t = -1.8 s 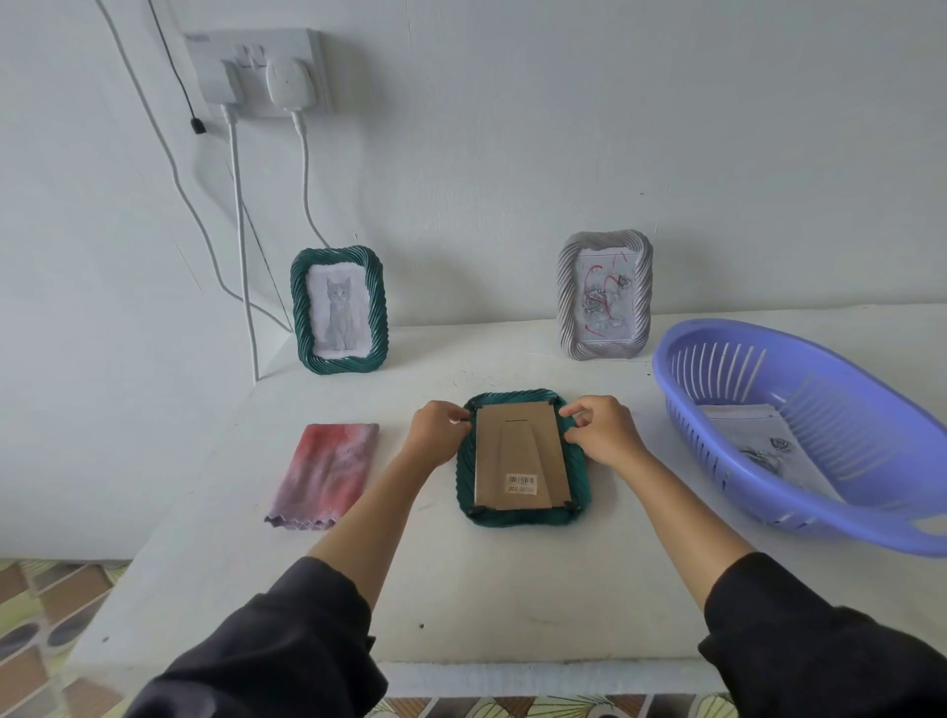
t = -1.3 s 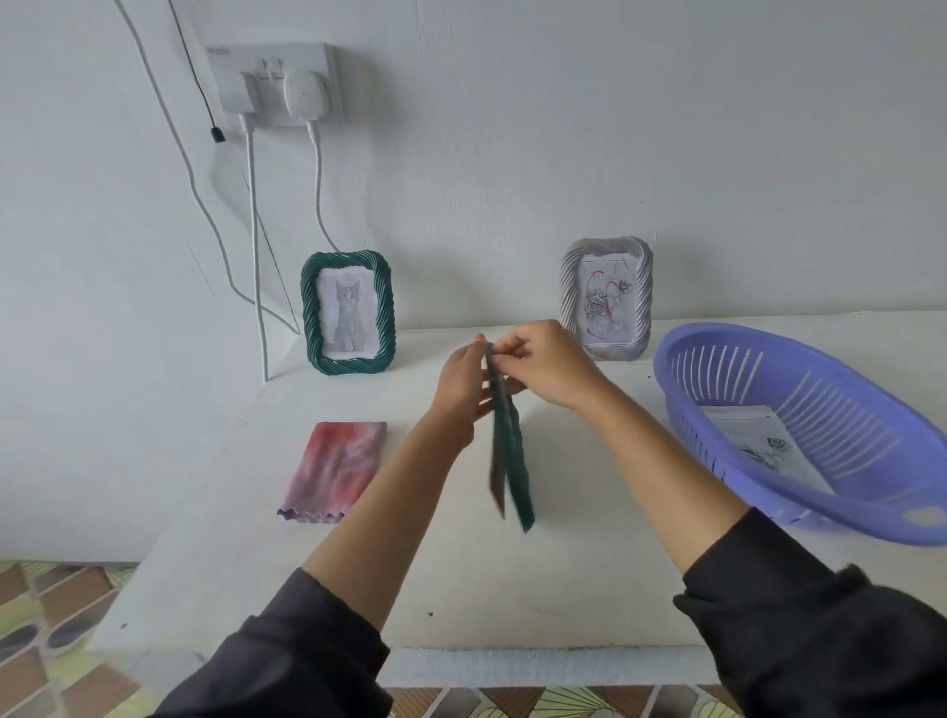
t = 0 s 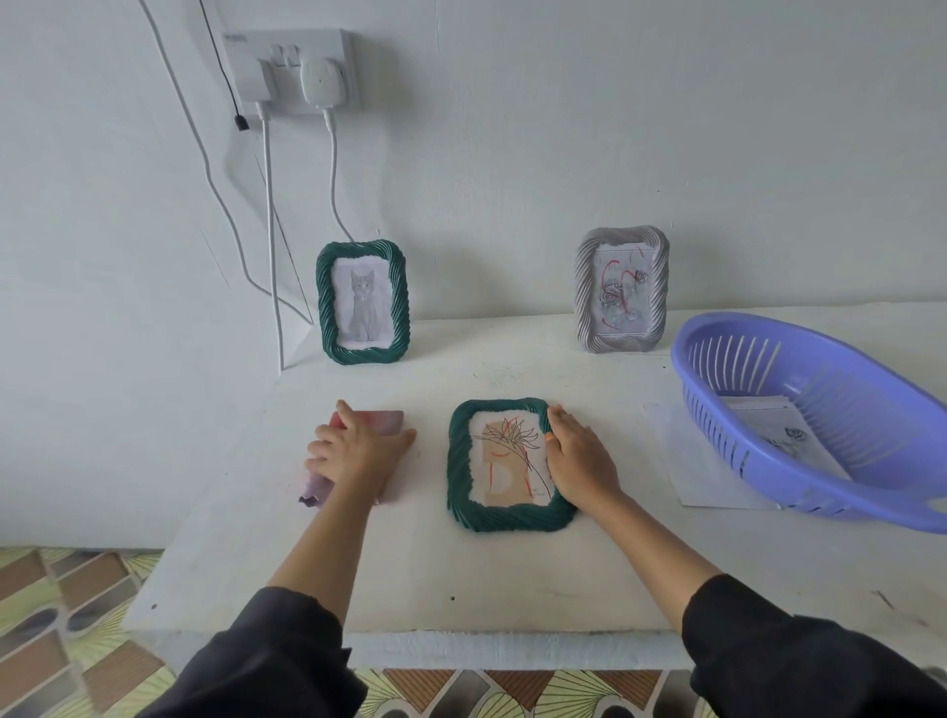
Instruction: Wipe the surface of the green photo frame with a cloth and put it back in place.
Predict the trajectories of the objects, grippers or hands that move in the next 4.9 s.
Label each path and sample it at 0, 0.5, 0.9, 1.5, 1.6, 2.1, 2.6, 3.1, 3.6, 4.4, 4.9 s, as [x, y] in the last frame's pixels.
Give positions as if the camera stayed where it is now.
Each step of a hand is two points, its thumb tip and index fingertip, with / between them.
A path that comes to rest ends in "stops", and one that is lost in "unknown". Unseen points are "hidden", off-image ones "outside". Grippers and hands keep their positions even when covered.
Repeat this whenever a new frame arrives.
pink and purple cloth: [355, 454] [410, 437] [528, 383] [534, 440] [536, 470] [550, 472] [572, 461] [565, 446] [560, 451] [553, 438] [558, 449]
left hand: [411, 431]/[339, 409] [425, 383]/[394, 398] [473, 332]/[460, 343] [459, 417]/[462, 395] stops
right hand: [550, 432]/[551, 402] [523, 390]/[548, 369] [525, 370]/[530, 356] [520, 456]/[474, 441] [541, 480]/[479, 470] [551, 479]/[502, 482] [570, 457]/[530, 460] [569, 441]/[531, 442] [573, 447]/[536, 454] [565, 430]/[527, 441] [574, 442]/[531, 452]

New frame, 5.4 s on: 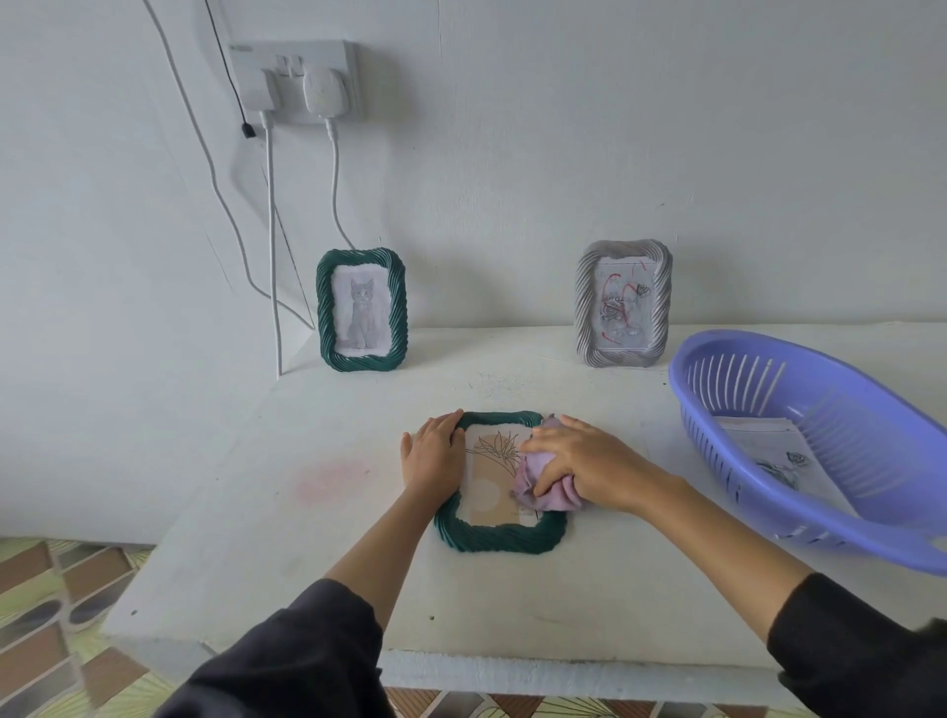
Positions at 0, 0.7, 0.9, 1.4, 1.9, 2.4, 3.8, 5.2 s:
green photo frame with flower picture: [500, 483] [500, 481] [499, 481] [502, 482] [502, 482] [502, 482] [496, 359] [481, 311]
pink and purple cloth: [546, 469] [540, 431] [546, 404] [458, 430] [359, 463] [359, 468] [364, 435] [364, 435]
left hand: [452, 426]/[456, 406] [453, 427]/[458, 406] [460, 414]/[454, 401] [446, 399]/[456, 408] [352, 440]/[334, 439] [343, 438]/[347, 424] [457, 375]/[442, 341] [452, 325]/[439, 295]
right hand: [566, 466]/[527, 481] [570, 428]/[543, 446] [562, 415]/[529, 389] [511, 418]/[513, 401] [540, 458]/[559, 426] [540, 460]/[560, 427] [526, 376]/[541, 341] [500, 329]/[501, 297]

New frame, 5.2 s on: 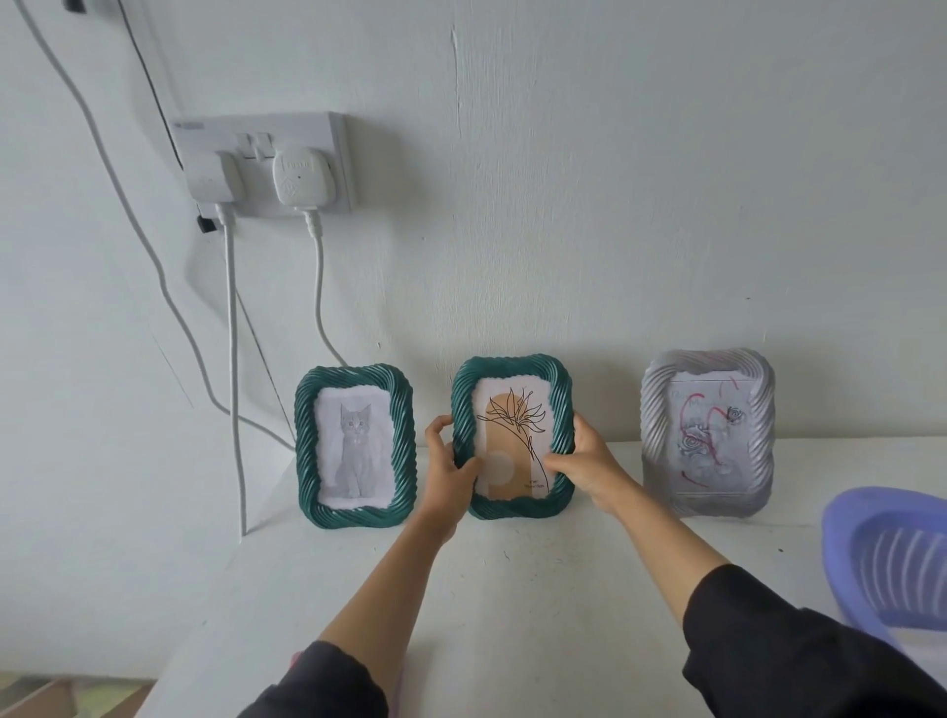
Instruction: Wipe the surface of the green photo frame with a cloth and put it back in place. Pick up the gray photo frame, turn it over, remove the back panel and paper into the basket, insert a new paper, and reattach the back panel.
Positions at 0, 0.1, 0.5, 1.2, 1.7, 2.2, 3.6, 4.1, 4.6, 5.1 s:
gray photo frame: [707, 432] [707, 432] [707, 432] [707, 432] [707, 432] [707, 432] [707, 437] [683, 494] outside outside
white paper with gray sketch: [707, 432] [707, 432] [707, 432] [707, 432] [707, 432] [707, 432] [707, 437] [678, 493] hidden hidden
left hand: [476, 461]/[457, 418] [474, 463]/[458, 419] [473, 465]/[456, 422] [476, 478]/[450, 435] [471, 485]/[451, 442] [460, 479]/[435, 438] [642, 451]/[651, 378] [597, 508]/[591, 437] [564, 591]/[577, 579] [534, 666]/[521, 640]
right hand: [541, 466]/[539, 421] [542, 469]/[539, 425] [544, 470]/[539, 425] [552, 490]/[552, 435] [550, 498]/[566, 439] [560, 525]/[588, 461] [773, 433]/[773, 361] [771, 485]/[749, 389] outside/[580, 604] outside

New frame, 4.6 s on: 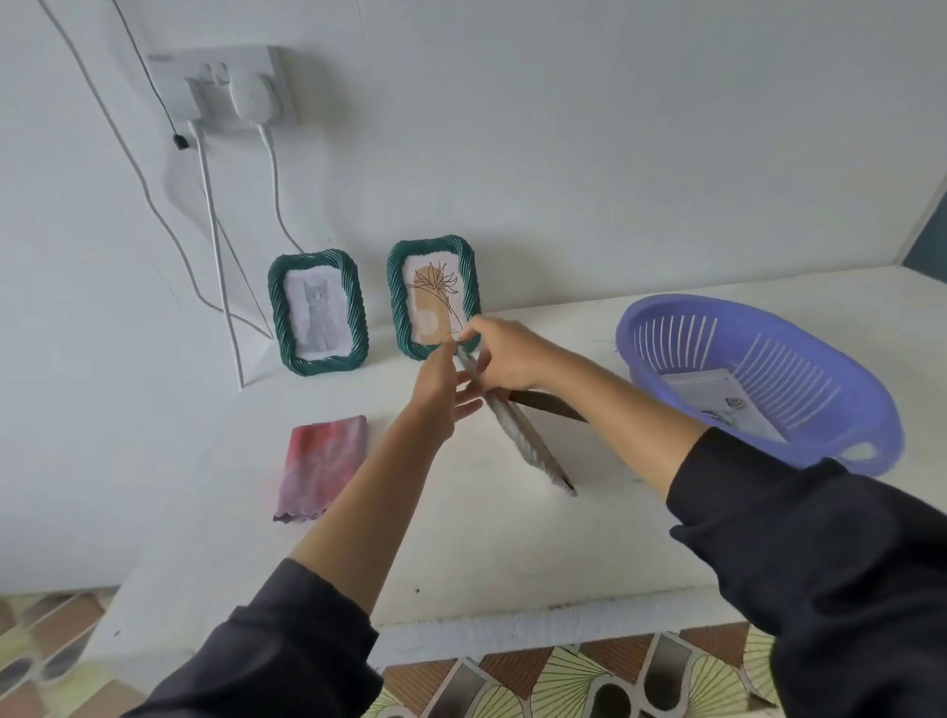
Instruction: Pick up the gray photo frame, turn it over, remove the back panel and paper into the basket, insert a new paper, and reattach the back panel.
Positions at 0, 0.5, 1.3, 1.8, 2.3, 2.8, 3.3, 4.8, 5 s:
gray photo frame: [513, 419] [497, 452] [508, 463] [511, 457] [511, 450] stops
brown cardboard back panel: [536, 422] [496, 455] [507, 462] [510, 455] [510, 448] stops
left hand: [454, 347]/[466, 350] [449, 416]/[444, 413] [461, 406]/[460, 407] [466, 394]/[466, 394] [461, 412]/[462, 411] [486, 502]/[480, 473] [490, 512]/[488, 502] [483, 444]/[473, 443] [481, 443]/[469, 443]
right hand: [469, 390]/[458, 342] [500, 450]/[496, 430] [529, 396]/[524, 400] [528, 384]/[529, 386] [539, 402]/[532, 399] [551, 481]/[549, 464] [553, 513]/[555, 491] [552, 429]/[550, 418] [550, 431]/[549, 419]

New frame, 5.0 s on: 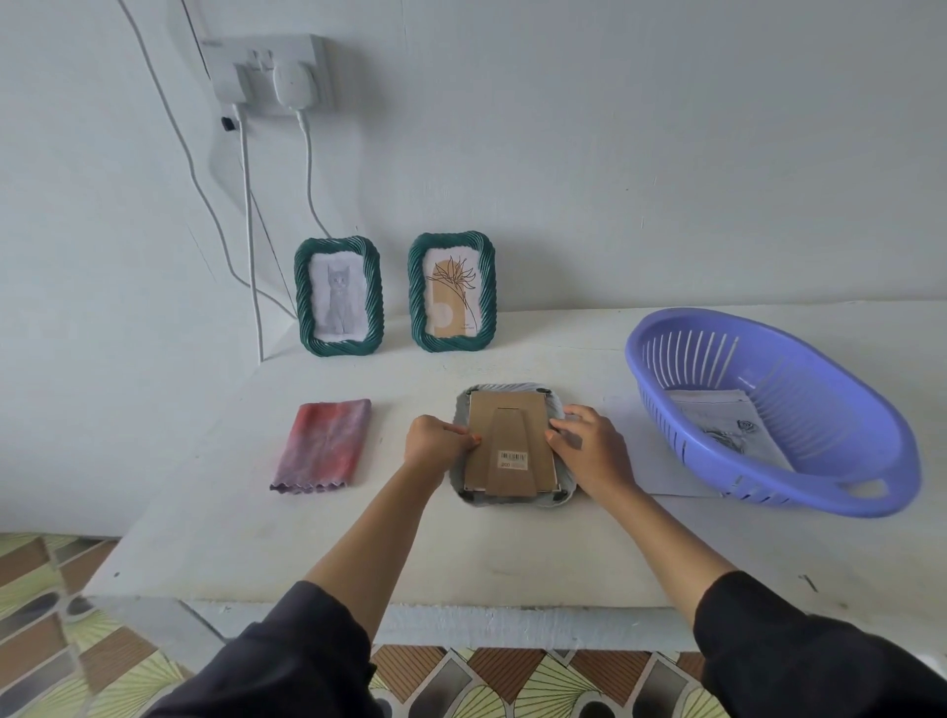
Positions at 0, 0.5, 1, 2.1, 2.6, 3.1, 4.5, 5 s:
brown cardboard back panel: [511, 443] [510, 438] [511, 440] [509, 440] [508, 434] [407, 410] [405, 439] [405, 439]
white paper with gray sketch: hidden hidden hidden hidden hidden [507, 441] [510, 434] [598, 421]
left hand: [478, 438]/[467, 437] [474, 428]/[454, 429] [475, 430]/[453, 434] [474, 431]/[469, 435] [472, 420]/[472, 422] [364, 406]/[353, 409] [479, 434]/[480, 436] [558, 424]/[558, 415]
right hand: [548, 434]/[551, 422] [550, 430]/[551, 420] [548, 435]/[548, 422] [549, 438]/[546, 418] [547, 436]/[547, 422] [547, 437]/[541, 427] [541, 434]/[534, 423] [669, 424]/[695, 418]

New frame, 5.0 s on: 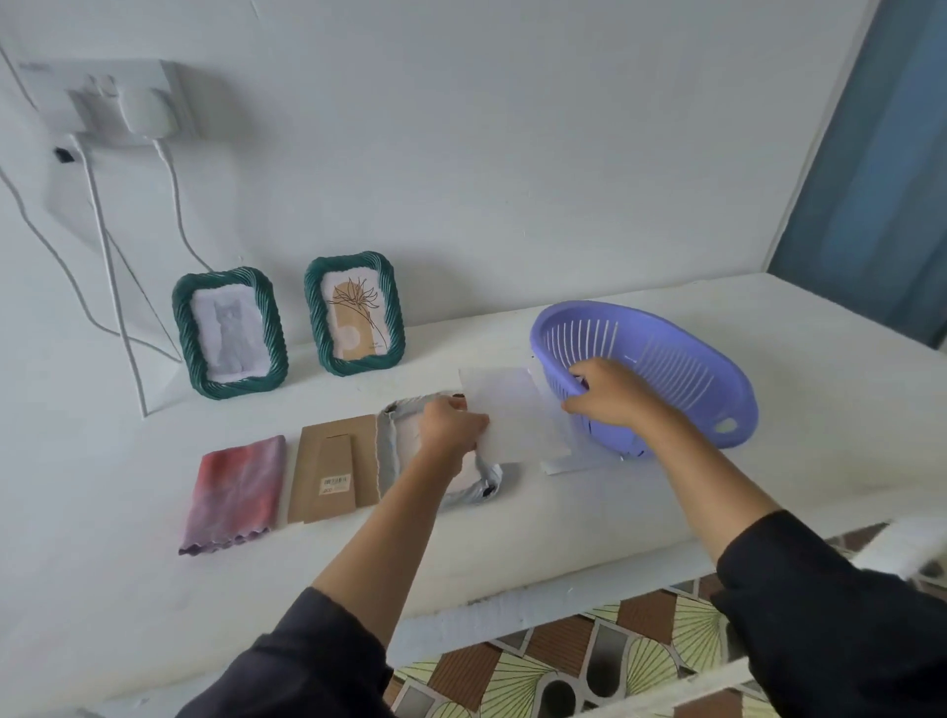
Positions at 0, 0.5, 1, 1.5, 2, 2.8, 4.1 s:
white paper with gray sketch: [513, 415] [558, 424] [555, 438] stops
white paper with rose drawing: [620, 401] [620, 401] [620, 401] [620, 402] [593, 358] [438, 447] [439, 449]
left hand: [479, 423]/[477, 416] [535, 434]/[535, 430] [523, 382]/[512, 405] [560, 368]/[542, 351] [575, 315]/[578, 345] [395, 432]/[382, 423] [348, 455]/[311, 445]
right hand: [572, 406]/[592, 396] [567, 390]/[611, 367] [609, 377]/[636, 377] [661, 406]/[661, 400] [594, 346]/[613, 354] [465, 432]/[467, 417] [462, 448]/[461, 424]

